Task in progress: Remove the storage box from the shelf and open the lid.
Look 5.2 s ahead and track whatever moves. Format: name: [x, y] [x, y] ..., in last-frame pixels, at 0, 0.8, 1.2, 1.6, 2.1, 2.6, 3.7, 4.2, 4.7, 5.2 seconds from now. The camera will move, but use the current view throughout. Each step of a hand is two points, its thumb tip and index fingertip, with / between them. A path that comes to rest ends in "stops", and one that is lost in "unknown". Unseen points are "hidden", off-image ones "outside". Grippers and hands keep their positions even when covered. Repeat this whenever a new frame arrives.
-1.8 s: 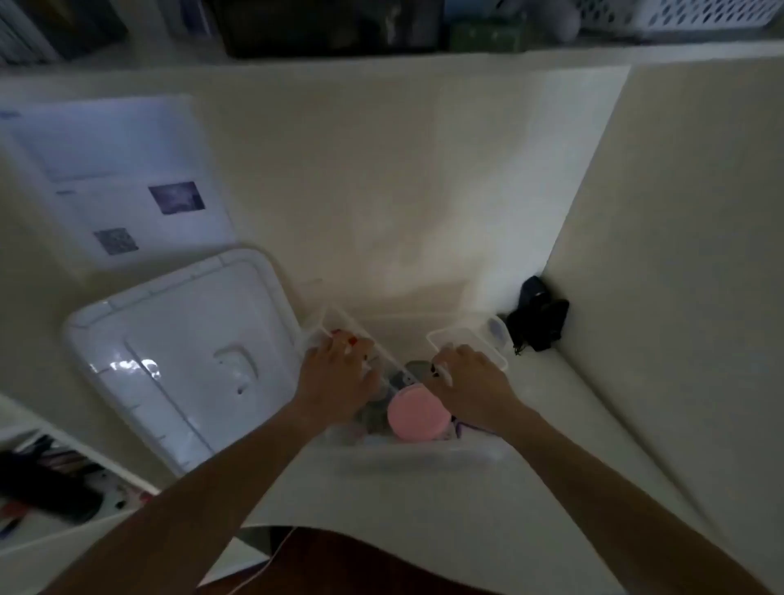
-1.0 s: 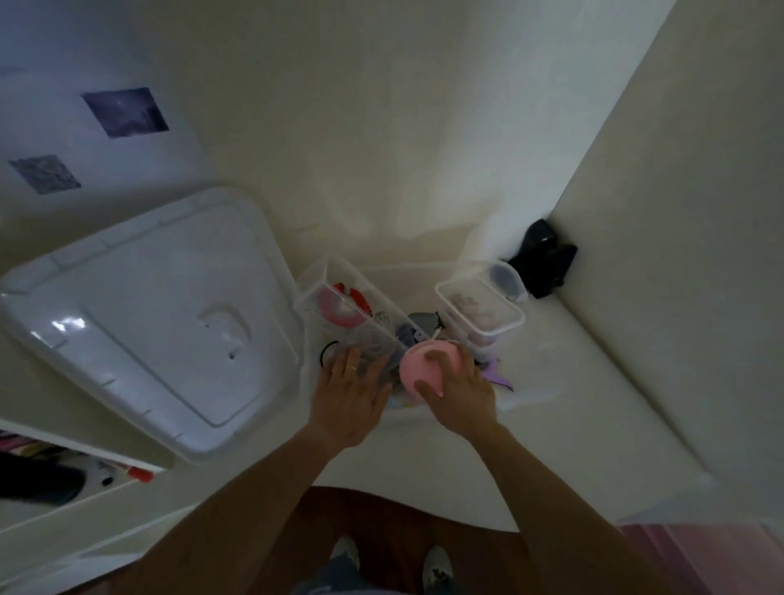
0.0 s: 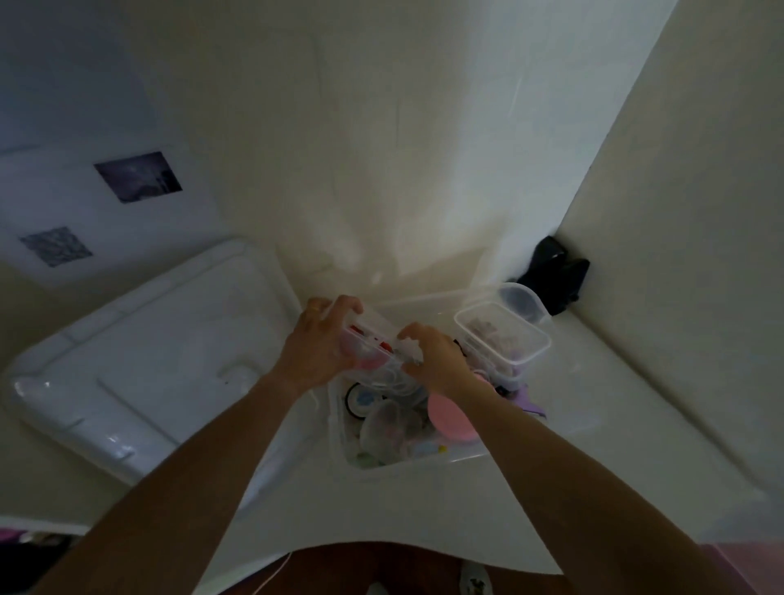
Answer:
large clear storage box: [447, 380] [447, 380] [447, 380] [447, 380] [447, 380] [447, 380] [468, 330] [488, 325] stops
large translucent lid with handle: [184, 374] [184, 374] [184, 374] [184, 374] [184, 374] [184, 374] [184, 374] [184, 374] [184, 374] [248, 388]
long clear case with red contents: [371, 343] [532, 276] [599, 309] [637, 331] [620, 352] [614, 340] [620, 369] stops
left hand: [382, 367]/[360, 312] [503, 402]/[462, 342] [500, 432]/[479, 424] [508, 393]/[486, 387] [551, 376]/[541, 352] [514, 381]/[524, 360] [484, 392]/[494, 388] [461, 412]/[443, 380] [240, 402]/[220, 361] [137, 441]/[116, 386]
right hand: [404, 366]/[401, 336] [574, 329]/[592, 245] [618, 362]/[662, 301] [644, 373]/[699, 328] [623, 384]/[657, 353] [611, 383]/[646, 351] [598, 318]/[590, 305] [576, 327]/[587, 304] [371, 349]/[365, 321] [324, 327]/[318, 322]

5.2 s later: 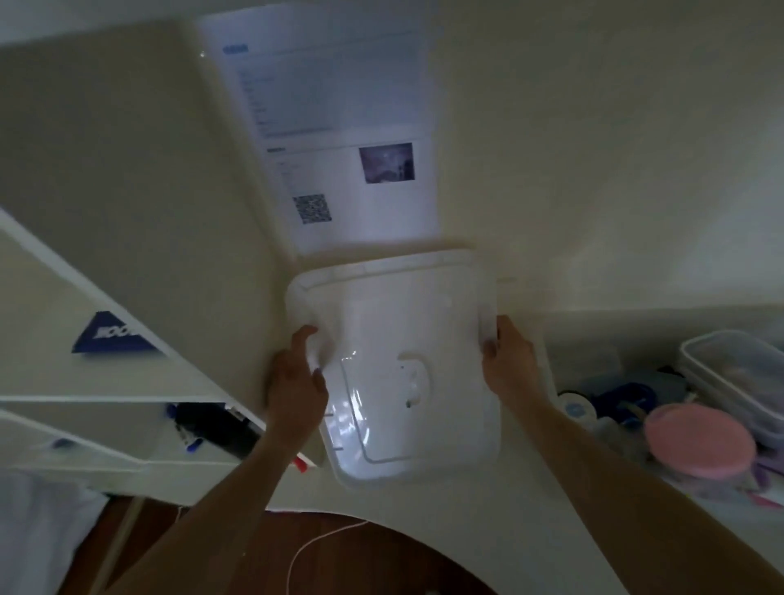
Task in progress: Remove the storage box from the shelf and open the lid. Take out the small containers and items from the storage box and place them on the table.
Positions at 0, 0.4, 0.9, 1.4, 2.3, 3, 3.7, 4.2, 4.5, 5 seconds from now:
large translucent lid with handle: [398, 366] [389, 320] [386, 312] stops
small clear tub of hair clips: [739, 380] [739, 380] [739, 380] [739, 380] outside [464, 418] [459, 433] stops
round pink-lidded container: [699, 440] [699, 440] [699, 440] [699, 440] [699, 440] [699, 440] [699, 440] [705, 444] [693, 445] [764, 412]
small clear round container: [612, 442] [612, 442] [612, 442] [612, 442] [612, 442] [612, 442] [612, 442] [612, 442] [631, 452] [635, 429]
left hand: [315, 378]/[314, 329] [317, 356]/[307, 297] [314, 365]/[317, 303] [535, 363]/[532, 312] [700, 403]/[665, 335] [447, 423]/[427, 388] [432, 437]/[423, 426] [611, 440]/[597, 413] [650, 470]/[602, 430] [656, 452]/[624, 416]
right hand: [492, 341]/[486, 333] [482, 317]/[484, 307] [477, 315]/[483, 303] [602, 377]/[621, 346] outside [484, 432]/[504, 393] [472, 471]/[493, 443] [707, 433]/[759, 428] [695, 430]/[727, 430] [783, 402]/outside

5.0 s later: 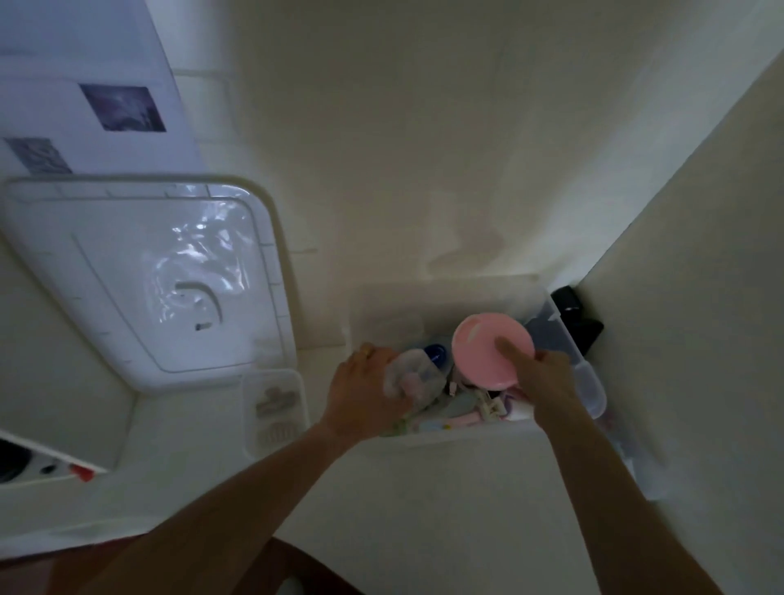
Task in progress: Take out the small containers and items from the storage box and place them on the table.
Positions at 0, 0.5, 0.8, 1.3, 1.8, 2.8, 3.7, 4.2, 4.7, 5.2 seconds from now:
round pink-lidded container: [492, 351] [312, 347] [192, 439] [214, 471] [213, 452] [205, 447] stops
small clear round container: [412, 378] [182, 374] [134, 419] [163, 420] [178, 410] stops
gray-blue rectangular lid: hidden hidden [447, 353] [447, 353] [447, 353] [447, 353] [440, 349] [474, 332] [509, 370] [604, 428]
coiled blue cable: [436, 357] [436, 357] [436, 357] [436, 357] [436, 357] [436, 357] [419, 360] [463, 346] [528, 394] [644, 469]
left hand: [414, 392]/[396, 366] [172, 409]/[151, 367] [122, 467]/[129, 432] [115, 481]/[135, 444] [104, 513]/[135, 450] [376, 381]/[376, 360] [404, 349]/[398, 329] [468, 353]/[460, 353] [538, 409]/[515, 386] [609, 448]/[603, 445]
right hand: [496, 340]/[517, 359] [322, 341]/[330, 349] [193, 425]/[215, 438] [209, 457]/[248, 491] [208, 463]/[238, 481] [432, 375]/[438, 386] [430, 360]/[433, 369] [490, 369]/[499, 368] [564, 421]/[578, 408] [683, 485]/[679, 492]

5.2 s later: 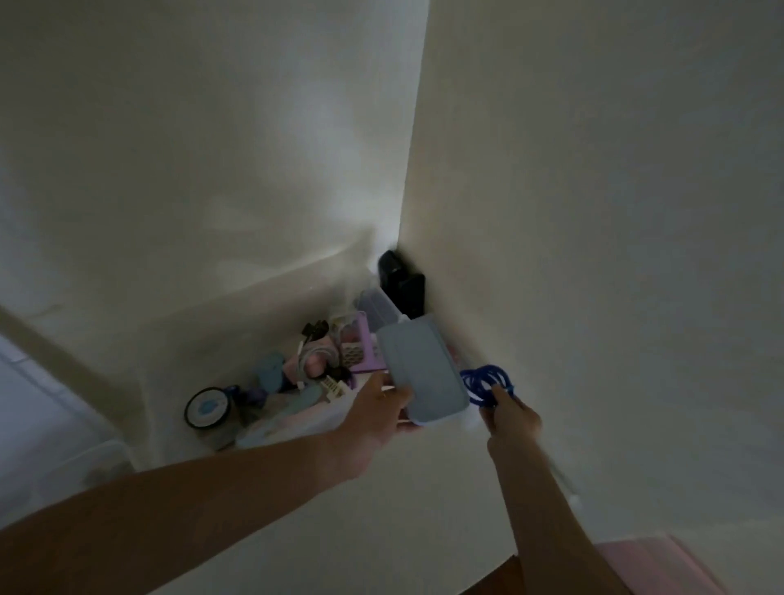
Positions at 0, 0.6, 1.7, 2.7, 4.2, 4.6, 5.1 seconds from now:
gray-blue rectangular lid: [423, 369] [457, 390] [119, 529] [148, 521] [485, 467] [477, 468] [466, 469]
coiled white cable: [318, 361] [318, 361] [318, 361] [318, 361] [318, 361] [311, 358] [382, 295]
left hand: [410, 389]/[407, 387] [452, 407]/[441, 400] [19, 569]/[40, 557] [31, 581]/[38, 537] [181, 482]/[177, 437] [215, 435]/[212, 415] [225, 410]/[224, 394]
right hand: [489, 390]/[493, 396] [503, 403]/[490, 411] [144, 524]/[148, 497] [117, 587]/[122, 577] [490, 469]/[506, 462] [315, 351]/[310, 331] [390, 296]/[392, 301]

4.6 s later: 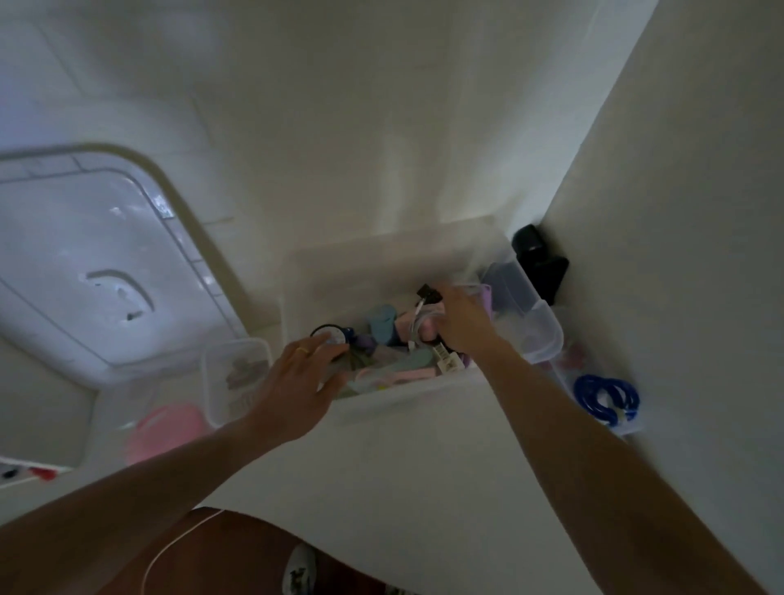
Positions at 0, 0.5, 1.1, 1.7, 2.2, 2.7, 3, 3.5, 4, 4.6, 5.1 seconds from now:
coiled white cable: [429, 321] [529, 274] [581, 338] stops
pink square box: [414, 324] [414, 324] [414, 324] [419, 321] [419, 311] [229, 402] [246, 477] [271, 460] stops
clear zip pouch with blue strip: [394, 367] [394, 367] [394, 367] [394, 367] [394, 367] [394, 367] [394, 367] [394, 367] [381, 368] [383, 369] [390, 326]
left hand: [343, 374]/[339, 353] [355, 352]/[352, 336] [348, 347]/[347, 336] [313, 354]/[313, 324] [301, 350]/[303, 322] [174, 375]/[178, 345] [152, 453]/[159, 424] [168, 431]/[175, 399] [257, 378]/[267, 349] [350, 382]/[353, 347] [349, 345]/[364, 318]
right hand: [440, 316]/[437, 294] [548, 277]/[547, 284] [615, 315]/[628, 314] [418, 317]/[441, 318] [410, 290]/[424, 301] [223, 414]/[222, 421] [247, 481]/[240, 496] [266, 457]/[271, 459] [355, 360]/[409, 347] [402, 369]/[394, 345] [401, 309]/[402, 303]

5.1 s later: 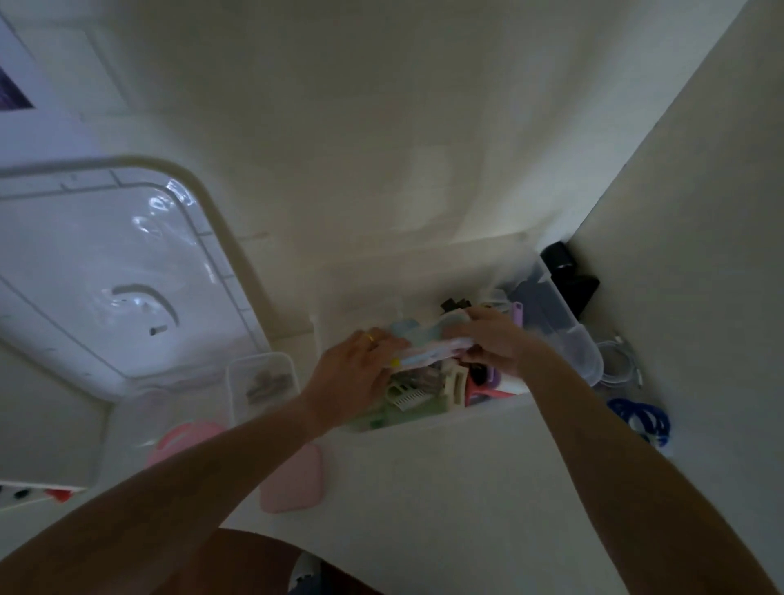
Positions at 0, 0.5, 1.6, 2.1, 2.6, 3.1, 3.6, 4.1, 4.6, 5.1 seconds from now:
clear zip pouch with blue strip: [425, 347] [434, 499] [407, 477] stops
jar with round black-rimmed lid: [357, 361] [357, 361] [361, 361] [432, 330] [512, 455] [506, 461] stops
purple lint roller: [517, 317] [517, 317] [517, 317] [517, 317] [517, 317] [517, 317] [501, 360] [556, 317] [552, 435] [549, 415]
coral-red lint roller: [488, 393] [488, 393] [488, 393] [488, 393] [488, 393] [488, 393] [488, 393] [488, 393] [498, 389] [551, 348]
left hand: [390, 370]/[405, 343] [388, 511]/[383, 506] [353, 380]/[342, 351] [360, 367]/[359, 315] [446, 433]/[434, 393] [465, 390]/[455, 370] [423, 359]/[419, 343] [474, 374]/[479, 345] [489, 383]/[493, 372] [546, 356]/[554, 339]
right hand: [443, 333]/[442, 326] [471, 497]/[468, 480] [362, 372]/[357, 332] [398, 356]/[431, 307] [488, 459]/[532, 453] [540, 383]/[561, 380] [506, 356]/[508, 343] [536, 324]/[536, 316] [546, 437]/[539, 425] [584, 354]/[595, 362]

